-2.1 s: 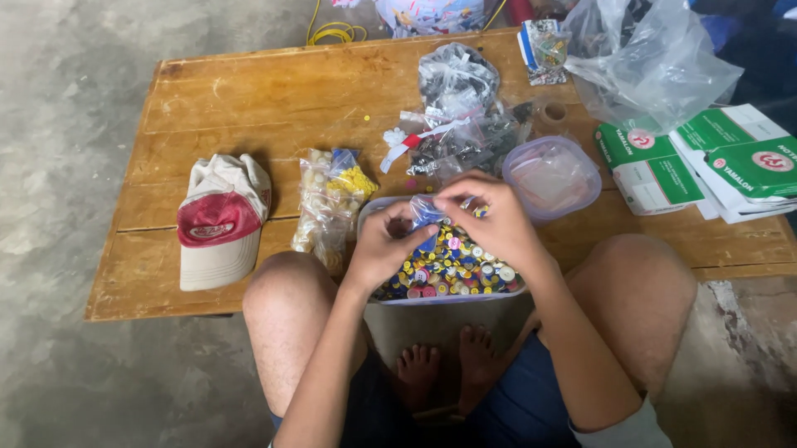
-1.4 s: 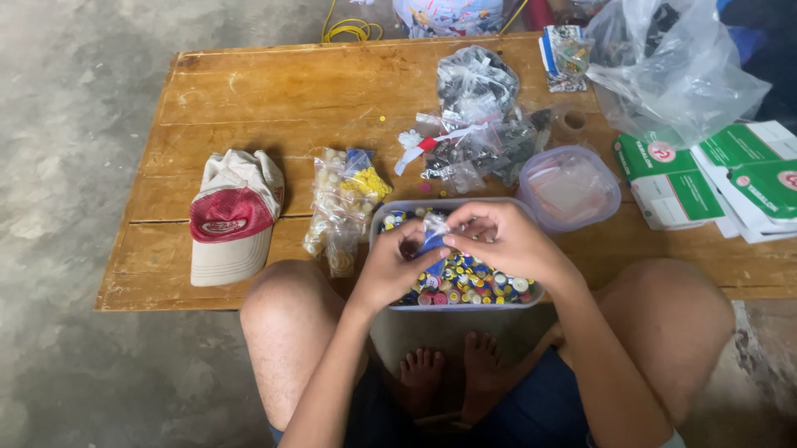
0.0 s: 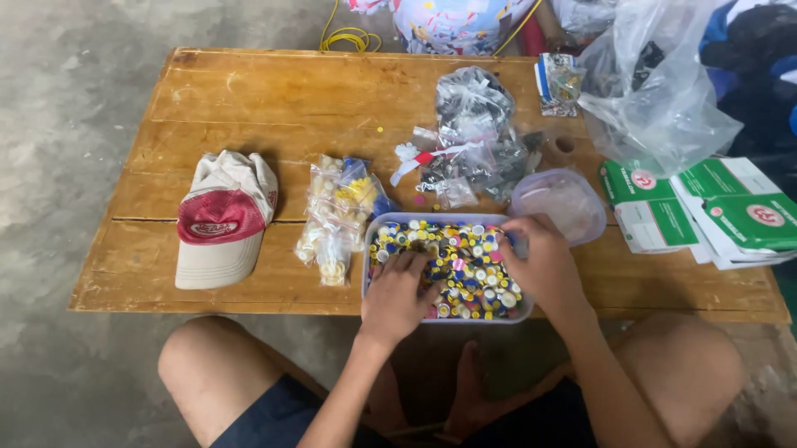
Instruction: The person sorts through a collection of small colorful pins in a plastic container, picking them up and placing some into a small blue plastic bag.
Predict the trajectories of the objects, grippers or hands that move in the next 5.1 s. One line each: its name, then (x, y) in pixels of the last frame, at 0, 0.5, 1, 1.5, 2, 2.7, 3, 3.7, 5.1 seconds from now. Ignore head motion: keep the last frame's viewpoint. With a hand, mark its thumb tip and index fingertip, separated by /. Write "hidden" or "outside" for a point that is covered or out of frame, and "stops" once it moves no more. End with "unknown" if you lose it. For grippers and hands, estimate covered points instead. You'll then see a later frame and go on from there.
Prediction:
small clear zip bag: (457, 193) (457, 193) (449, 189) (435, 249) (427, 257) (425, 265) (433, 269) hidden (437, 251)
left hand: (441, 289)/(434, 259) (439, 284)/(433, 268) (438, 285)/(432, 269) (446, 262)/(447, 261) (418, 252)/(432, 254) (429, 231)/(447, 242) (431, 249)/(453, 253) (443, 259)/(447, 284) (417, 242)/(432, 244)
right hand: (500, 239)/(505, 228) (504, 221)/(526, 215) (436, 204)/(448, 210) (453, 253)/(457, 229) (438, 270)/(435, 271) (443, 266)/(449, 245) (440, 268)/(442, 255) (439, 274)/(437, 271) (467, 241)/(464, 233)

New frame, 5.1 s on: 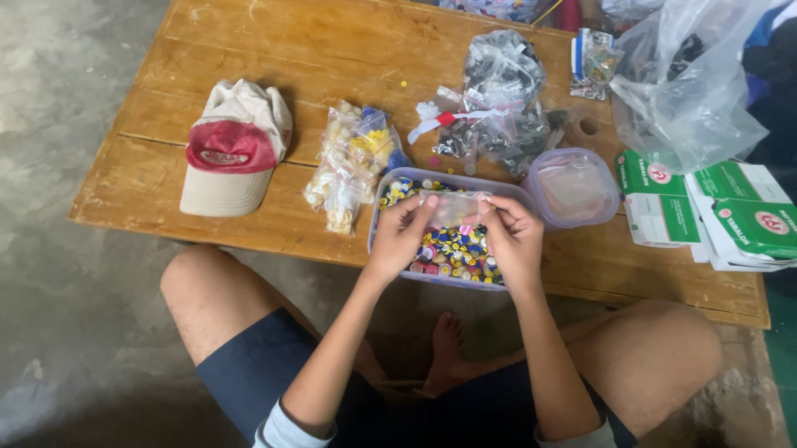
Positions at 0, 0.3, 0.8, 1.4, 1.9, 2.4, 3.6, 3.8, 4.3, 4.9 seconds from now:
small clear zip bag: (453, 210) (456, 210) (450, 225) (429, 218) (425, 214) (419, 191) (424, 185) (420, 191) stops
left hand: (434, 199)/(449, 203) (433, 196)/(448, 196) (470, 226)/(477, 206) (455, 231)/(451, 209) (446, 224)/(444, 198) (433, 193)/(423, 187) (431, 190)/(427, 199) (427, 188)/(427, 199) (433, 189)/(428, 202) (439, 195)/(429, 202)
right hand: (484, 206)/(481, 198) (483, 207)/(482, 201) (459, 228)/(455, 228) (459, 233)/(442, 213) (445, 219)/(436, 201) (466, 228)/(476, 209) (474, 211)/(481, 196) (471, 207)/(471, 204) (474, 206)/(471, 195) (472, 214)/(468, 206)

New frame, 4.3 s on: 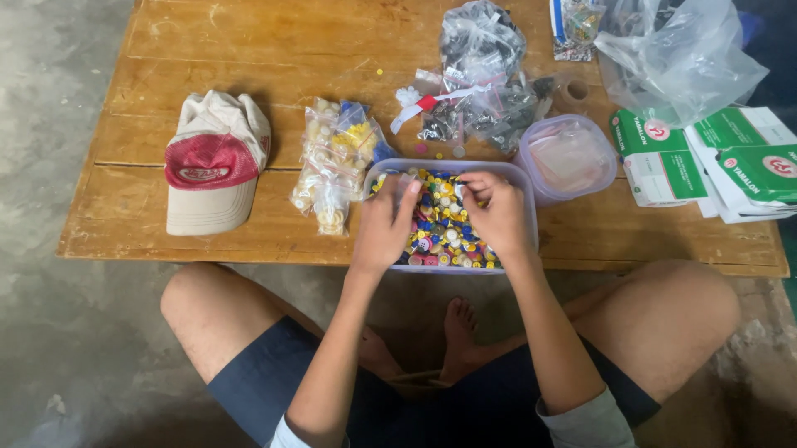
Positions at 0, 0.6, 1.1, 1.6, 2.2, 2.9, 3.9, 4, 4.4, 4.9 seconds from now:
small clear zip bag: (405, 189) (410, 188) (392, 185) (393, 186) (397, 184) (415, 210) (436, 204) (431, 202) (431, 205) (399, 186)
bright pink button: hidden hidden hidden hidden hidden (453, 211) (461, 186) (455, 192) (446, 197) hidden
left hand: (416, 180)/(415, 194) (423, 186)/(416, 193) (394, 179)/(403, 188) (390, 178)/(402, 183) (410, 180)/(406, 185) (441, 221)/(424, 188) (460, 215)/(439, 178) (459, 216)/(436, 178) (455, 215)/(438, 184) (387, 181)/(405, 175)
right hand: (465, 191)/(460, 180) (464, 200)/(460, 191) (425, 227)/(419, 204) (448, 200)/(443, 190) (432, 217)/(418, 211) (456, 211)/(446, 200) (467, 189)/(467, 176) (459, 196)/(457, 183) (450, 188)/(441, 174) (452, 211)/(451, 200)

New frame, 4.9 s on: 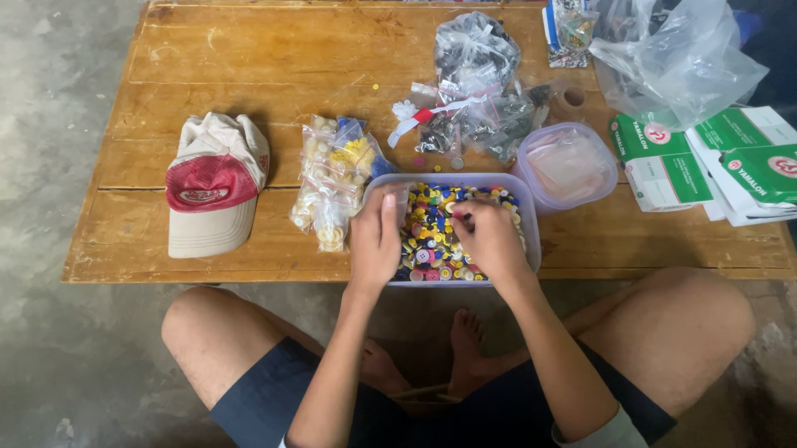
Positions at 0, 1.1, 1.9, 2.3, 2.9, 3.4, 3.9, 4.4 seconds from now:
small clear zip bag: (397, 199) (410, 216) (406, 213) (413, 214) (425, 222) (402, 205) (422, 220) (402, 218)
small pink button: hidden (436, 217) (455, 227) (460, 218) hidden hidden hidden hidden
left hand: (385, 195)/(403, 188) (427, 224)/(423, 202) (430, 208)/(418, 196) (436, 217)/(425, 194) (444, 237)/(433, 191) (416, 201)/(404, 182) (417, 230)/(431, 207) (425, 216)/(420, 208)
right hand: (453, 221)/(452, 210) (443, 214)/(439, 212) (444, 223)/(434, 214) (449, 217)/(441, 212) (453, 212)/(445, 191) (447, 218)/(442, 212) (454, 210)/(456, 211) (433, 242)/(430, 234)

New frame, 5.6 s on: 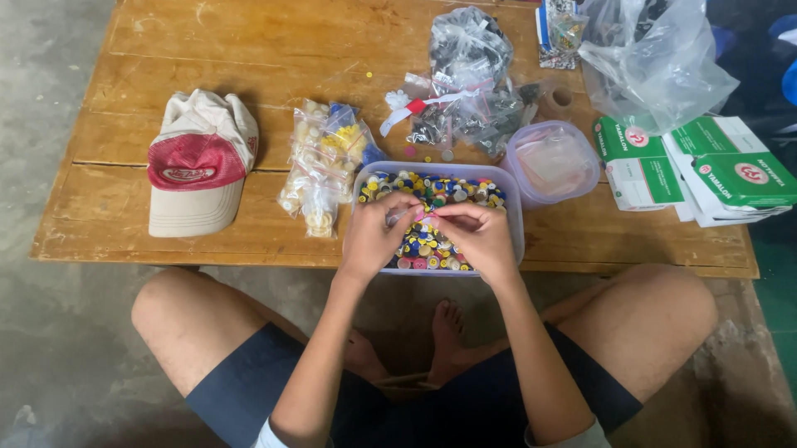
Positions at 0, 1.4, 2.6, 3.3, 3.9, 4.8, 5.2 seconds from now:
small clear zip bag: (398, 217) (412, 216) (420, 224) (414, 204) (404, 204) (384, 193) (387, 193)
bright pink button: (426, 215) (440, 207) (434, 223) hidden hidden hidden hidden
left hand: (417, 211)/(421, 204) (438, 226)/(433, 183) (437, 241)/(439, 200) (428, 209)/(425, 171) (421, 213)/(412, 182) (396, 187)/(392, 166) (396, 188)/(395, 171)
right hand: (433, 223)/(434, 208) (445, 211)/(443, 202) (440, 211)/(440, 222) (455, 232)/(454, 233) (451, 243)/(479, 259) (389, 226)/(407, 238) (432, 201)/(438, 179)

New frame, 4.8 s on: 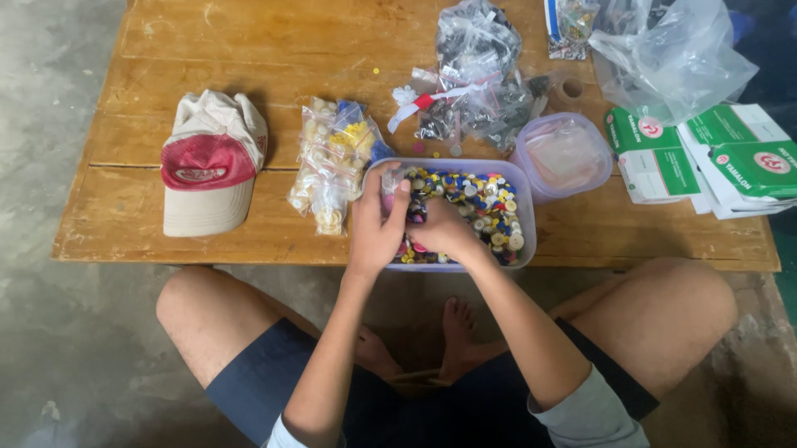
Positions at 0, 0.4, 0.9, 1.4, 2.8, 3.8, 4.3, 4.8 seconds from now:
small clear zip bag: (391, 188) (394, 188) (421, 201) (421, 205) (418, 213) (410, 210) stops
dark pink button: hidden hidden (431, 227) (431, 227) (431, 227) (438, 208) stops
left hand: (404, 181)/(399, 160) (404, 182)/(402, 165) (432, 210)/(425, 182) (414, 224)/(424, 195) (422, 223)/(428, 203) (428, 211)/(430, 197) (430, 208)/(434, 197) (435, 209)/(438, 197)
right hand: (396, 221)/(415, 232) (439, 195)/(446, 173) (468, 215)/(457, 204) (481, 209)/(476, 204) (464, 226)/(465, 220) (436, 209)/(441, 198) (442, 210)/(444, 200) (443, 210)/(444, 202)

